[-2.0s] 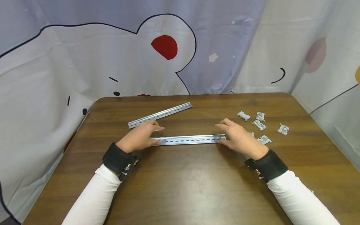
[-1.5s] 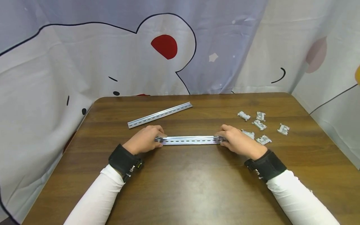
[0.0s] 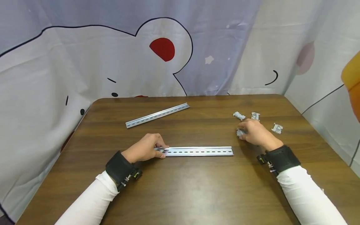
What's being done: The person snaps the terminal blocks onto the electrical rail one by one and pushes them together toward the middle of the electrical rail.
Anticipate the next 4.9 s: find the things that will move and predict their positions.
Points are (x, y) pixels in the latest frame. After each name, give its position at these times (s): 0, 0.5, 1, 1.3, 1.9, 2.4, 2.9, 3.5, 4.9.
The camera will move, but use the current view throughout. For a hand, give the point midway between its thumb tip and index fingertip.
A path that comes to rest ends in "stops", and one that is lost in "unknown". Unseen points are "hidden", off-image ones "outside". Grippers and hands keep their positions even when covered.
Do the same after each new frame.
gray terminal block: (241, 133) (238, 133) (242, 132) (239, 138) (233, 148) (230, 149) (230, 149) (230, 148) (205, 148)
right hand: (236, 131) (233, 130) (239, 131) (236, 133) (229, 144) (226, 143) (222, 143) (229, 143) (203, 145)

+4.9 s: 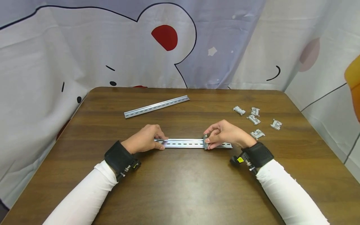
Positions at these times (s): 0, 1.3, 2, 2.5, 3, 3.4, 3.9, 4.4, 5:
gray terminal block: (205, 142) (188, 142) stops
gray terminal block: (258, 134) (258, 134) (258, 134) (257, 135) (258, 136) (259, 135) (257, 133) (256, 135) (241, 147)
right hand: (203, 138) (190, 134) (236, 129) (249, 132) (252, 134) (254, 136) (250, 134) (250, 135) (236, 145)

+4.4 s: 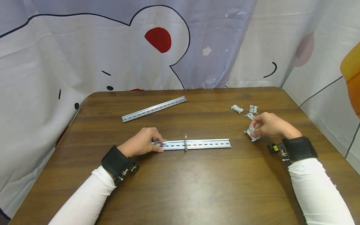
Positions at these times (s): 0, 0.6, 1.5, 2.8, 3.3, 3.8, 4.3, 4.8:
gray terminal block: (252, 134) (238, 146) (229, 141) (227, 143) (228, 141) (226, 141) (222, 141) (213, 142)
right hand: (248, 133) (234, 144) (225, 137) (222, 138) (225, 135) (224, 138) (220, 137) (211, 138)

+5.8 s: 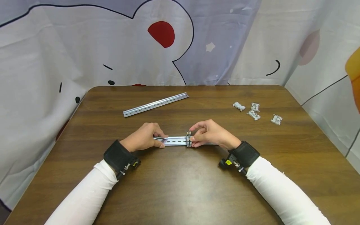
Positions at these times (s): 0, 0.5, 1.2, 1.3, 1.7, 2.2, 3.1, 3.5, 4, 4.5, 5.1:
gray terminal block: (277, 119) (277, 119) (277, 119) (277, 119) (277, 119) (277, 119) (272, 119) (271, 121) (267, 126) (253, 134) (238, 142)
right hand: (189, 135) (187, 135) (201, 128) (207, 127) (239, 126) (269, 129) (269, 120) (268, 122) (264, 125) (251, 133) (235, 138)

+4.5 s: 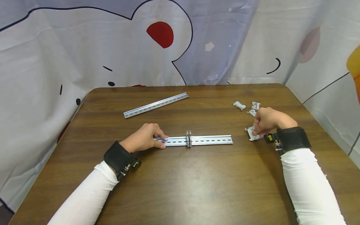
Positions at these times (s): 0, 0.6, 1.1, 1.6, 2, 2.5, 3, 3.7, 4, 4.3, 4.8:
gray terminal block: (253, 133) (239, 141) (233, 138) (231, 138) (232, 138) (230, 136) (225, 137) (214, 137) (213, 137) (212, 137) (206, 137)
right hand: (252, 133) (235, 138) (231, 135) (230, 134) (228, 134) (228, 134) (225, 134) (214, 136) (213, 137) (212, 136) (207, 136)

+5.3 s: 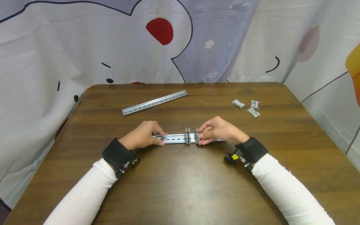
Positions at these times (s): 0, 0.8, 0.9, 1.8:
gray terminal block: (197, 136) (190, 136) stops
right hand: (196, 134) (189, 135) stops

